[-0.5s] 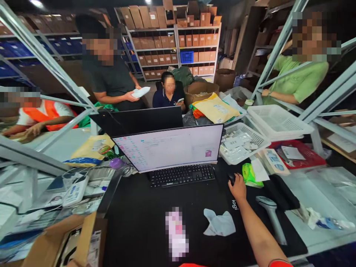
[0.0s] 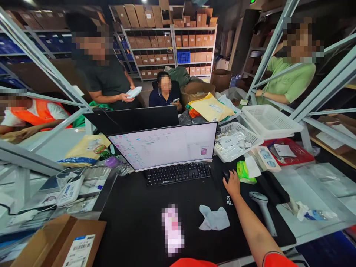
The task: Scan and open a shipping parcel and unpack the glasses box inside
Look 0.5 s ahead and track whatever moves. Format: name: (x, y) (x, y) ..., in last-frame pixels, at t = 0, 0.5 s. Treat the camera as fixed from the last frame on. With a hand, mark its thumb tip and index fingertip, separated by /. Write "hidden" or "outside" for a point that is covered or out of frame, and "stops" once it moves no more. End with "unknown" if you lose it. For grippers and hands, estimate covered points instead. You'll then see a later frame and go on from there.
right hand: (225, 175)/(228, 170) (210, 193)/(214, 182)

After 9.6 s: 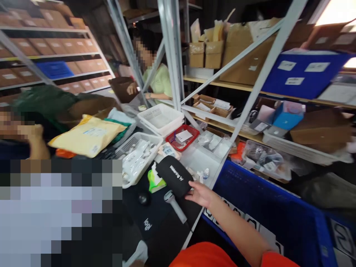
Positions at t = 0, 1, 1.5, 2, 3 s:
black zippered glasses case: (175, 176) hidden hidden outside outside

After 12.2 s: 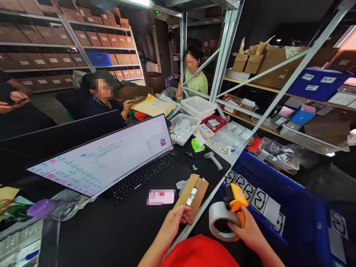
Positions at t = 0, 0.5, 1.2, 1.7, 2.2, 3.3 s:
yellow tape dispenser with tape roll: (229, 213) (208, 225) (216, 214) (213, 211) (214, 212) (221, 219)
left hand: (184, 205)/(192, 212) (191, 199)/(194, 212) (180, 180)/(179, 185) (182, 182)/(184, 186) (189, 198)/(183, 185) (195, 213)/(185, 186)
right hand: (225, 221)/(225, 209) (213, 234)/(214, 219) (226, 230)/(218, 210) (220, 223)/(215, 207) (219, 223)/(216, 209) (230, 232)/(222, 216)

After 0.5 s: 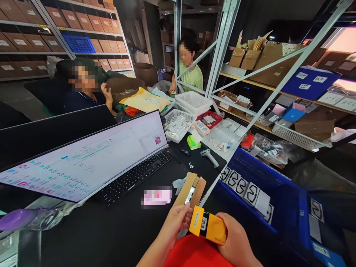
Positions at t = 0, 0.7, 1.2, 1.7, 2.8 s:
yellow tape dispenser with tape roll: (208, 225) (216, 214) (211, 210) (213, 211) (219, 217)
left hand: (191, 202)/(194, 214) (178, 180)/(177, 186) (180, 181)/(182, 186) (187, 198)/(180, 184) (193, 213)/(183, 186)
right hand: (214, 235)/(214, 219) (226, 229)/(218, 209) (219, 222)/(214, 206) (218, 221)/(215, 207) (229, 229)/(221, 213)

